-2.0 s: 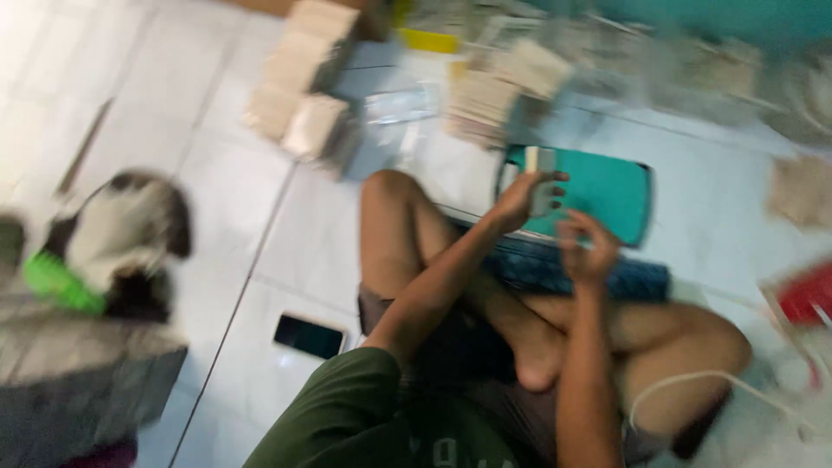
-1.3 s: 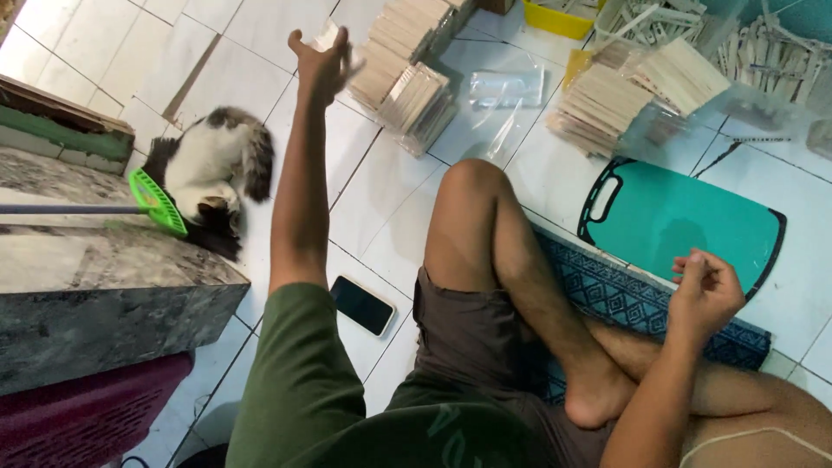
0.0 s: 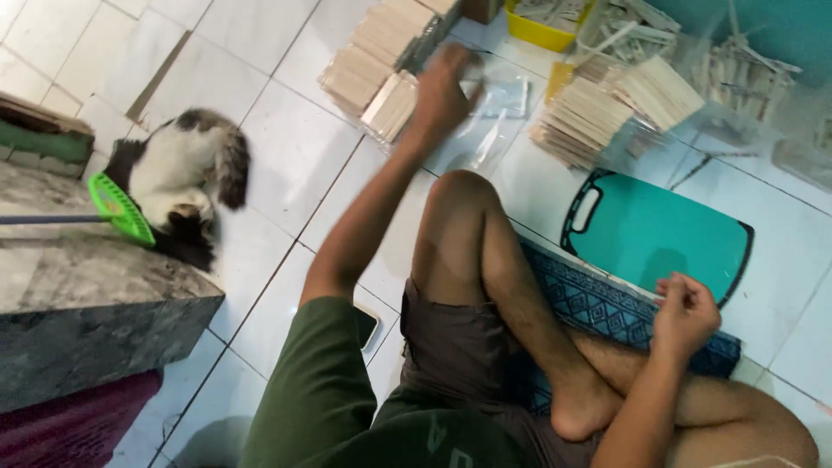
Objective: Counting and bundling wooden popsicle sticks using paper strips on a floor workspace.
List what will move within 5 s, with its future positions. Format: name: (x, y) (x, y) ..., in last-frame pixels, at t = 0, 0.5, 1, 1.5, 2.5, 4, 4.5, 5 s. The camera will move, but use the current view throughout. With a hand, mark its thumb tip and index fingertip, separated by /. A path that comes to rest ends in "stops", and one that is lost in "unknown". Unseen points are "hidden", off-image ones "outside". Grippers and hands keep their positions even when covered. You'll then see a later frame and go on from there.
clear plastic pack of popsicle sticks: (588, 114) (588, 114) (588, 114) (588, 114) (588, 114) (648, 118) (715, 209) (717, 209)
left hand: (477, 87)/(475, 66) (406, 68)/(374, 40) (413, 57)/(378, 11) (386, 41)/(359, 6) (636, 151)/(677, 117) (621, 145)/(676, 85) (683, 228)/(748, 183) (719, 211)/(749, 188)
right hand: (677, 278)/(675, 277) (676, 281)/(676, 281) (675, 277)/(676, 273) (672, 278)/(674, 270) outside unknown

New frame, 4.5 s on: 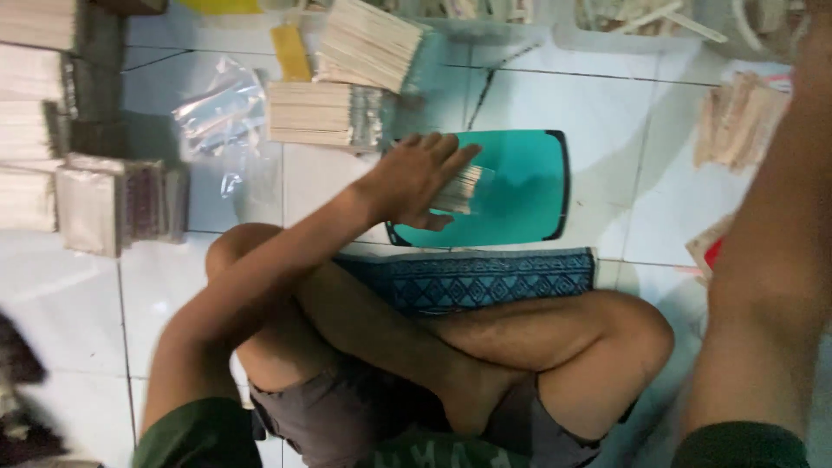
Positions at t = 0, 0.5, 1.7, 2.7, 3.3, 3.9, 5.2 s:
clear plastic pack of popsicle sticks: (455, 190) (467, 166) (462, 177) (464, 167) stops
wooden popsicle stick: hidden hidden (489, 224) (476, 216) (480, 208) hidden hidden
wooden popsicle stick: hidden hidden (521, 213) hidden (517, 208) (527, 193) (524, 185)
left hand: (443, 216)/(472, 144) (479, 164)/(491, 128) (457, 223)/(482, 182) (477, 204)/(480, 161) (493, 217)/(477, 156) (492, 217)/(476, 155) (483, 209)/(486, 159)

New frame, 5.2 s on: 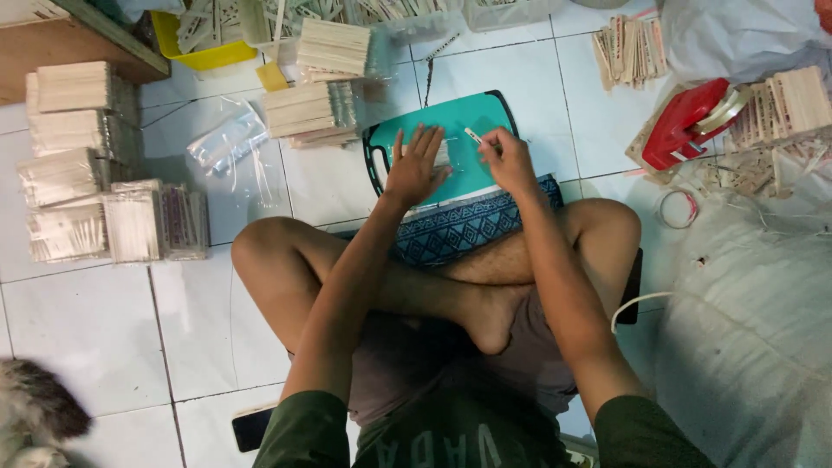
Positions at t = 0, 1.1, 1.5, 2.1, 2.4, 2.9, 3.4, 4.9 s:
clear plastic pack of popsicle sticks: (426, 156) (436, 166) (437, 165) (439, 161) (436, 166) (442, 163) (447, 161) (433, 167)
wooden popsicle stick: (477, 139) (467, 154) (464, 147) hidden hidden hidden hidden hidden
wooden popsicle stick: hidden hidden hidden hidden hidden hidden (590, 71) (449, 150)
left hand: (450, 171)/(441, 128) (439, 192)/(444, 144) (447, 190)/(442, 140) (450, 188)/(442, 137) (456, 173)/(445, 130) (452, 169)/(450, 131) (450, 167)/(448, 135) (460, 155)/(450, 144)
right hand: (482, 143)/(480, 143) (469, 158)/(469, 144) (475, 147)/(476, 140) (504, 131)/(500, 123) (597, 75)/(603, 68) (620, 63)/(620, 62) (596, 79)/(598, 75) (459, 159)/(460, 163)

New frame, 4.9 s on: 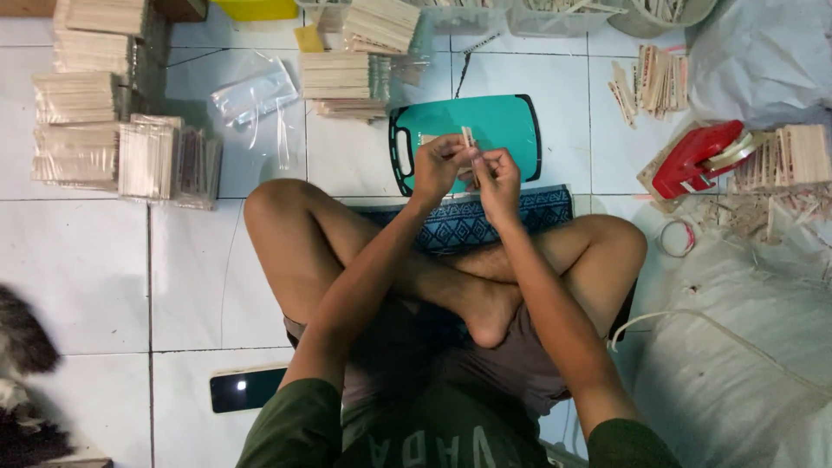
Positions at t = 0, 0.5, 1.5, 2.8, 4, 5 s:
wooden popsicle stick: (468, 143) (463, 141) (486, 166) (480, 160) (474, 149) hidden
left hand: (479, 150)/(471, 137) (474, 143)/(463, 121) (465, 159)/(454, 120) (462, 157)/(466, 129) (469, 146)/(465, 114) (490, 150)/(480, 111)
right hand: (477, 154)/(477, 158) (478, 163)/(472, 154) (493, 172)/(496, 170) (485, 165)/(489, 166) (489, 155)/(497, 129) (596, 109)/(594, 110)

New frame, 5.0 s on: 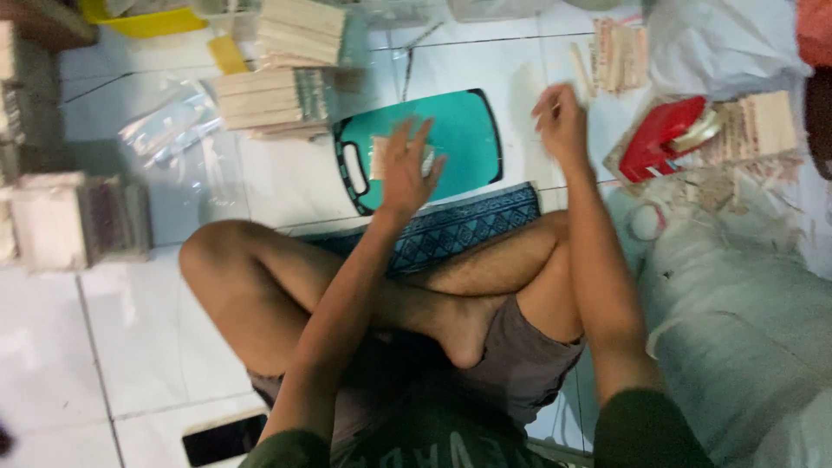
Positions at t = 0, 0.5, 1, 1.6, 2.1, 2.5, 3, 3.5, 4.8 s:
clear plastic pack of popsicle sticks: (398, 159) (392, 165) (392, 165) (414, 158) (415, 156) (413, 155) (415, 154) (418, 158) (407, 154)
left hand: (443, 157)/(426, 117) (425, 157)/(428, 152) (436, 160)/(437, 157) (421, 159)/(405, 131) (421, 164)/(410, 136) (420, 166)/(414, 138) (423, 166)/(415, 137) (426, 170)/(419, 142) (415, 164)/(384, 129)
right hand: (550, 100)/(548, 101) (439, 177)/(436, 172) (436, 180)/(432, 178) (442, 177)/(443, 172) (439, 175)/(438, 173) (436, 172)/(438, 171) (439, 174)/(437, 172) (445, 170)/(446, 173) (455, 188)/(455, 186)

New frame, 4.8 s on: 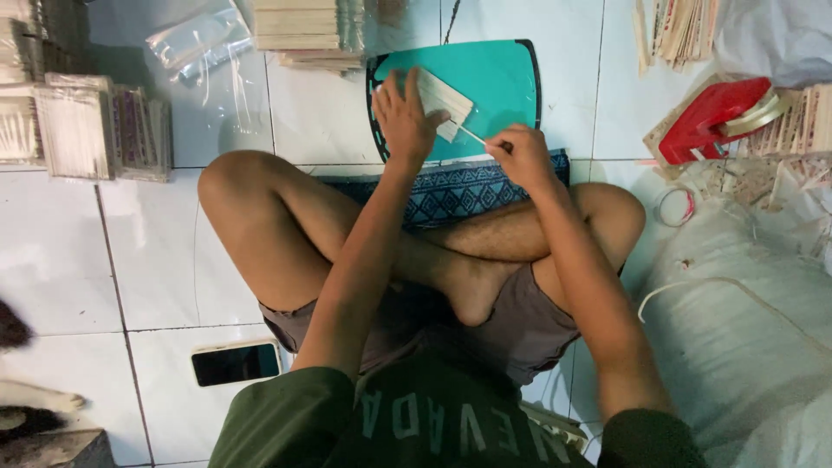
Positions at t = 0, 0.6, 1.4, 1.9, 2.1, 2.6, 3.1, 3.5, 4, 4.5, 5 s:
clear plastic pack of popsicle sticks: (439, 103) (443, 98) (439, 99) (455, 93) (465, 104) (440, 120) (447, 111) (456, 101) (459, 143) (462, 141) (467, 132)
wooden popsicle stick: (473, 135) (462, 129) (456, 132) hidden hidden hidden hidden hidden hidden hidden hidden
left hand: (446, 116)/(419, 72) (443, 113)/(417, 72) (441, 115)/(418, 70) (464, 99)/(451, 100) (472, 117)/(456, 111) (466, 122)/(466, 107) (462, 124)/(458, 106) (460, 104)/(438, 89) (438, 110)/(428, 100) (444, 114)/(448, 107) (449, 116)/(450, 112)
right hand: (486, 146)/(487, 143) (464, 129)/(466, 131) (463, 141)/(471, 153) (460, 143)/(466, 149) (516, 92)/(515, 105) (404, 54)/outside (454, 41)/(462, 3) (483, 122)/(481, 130) (478, 124)/(502, 111) (492, 121)/(492, 113) (497, 119)/(498, 115)

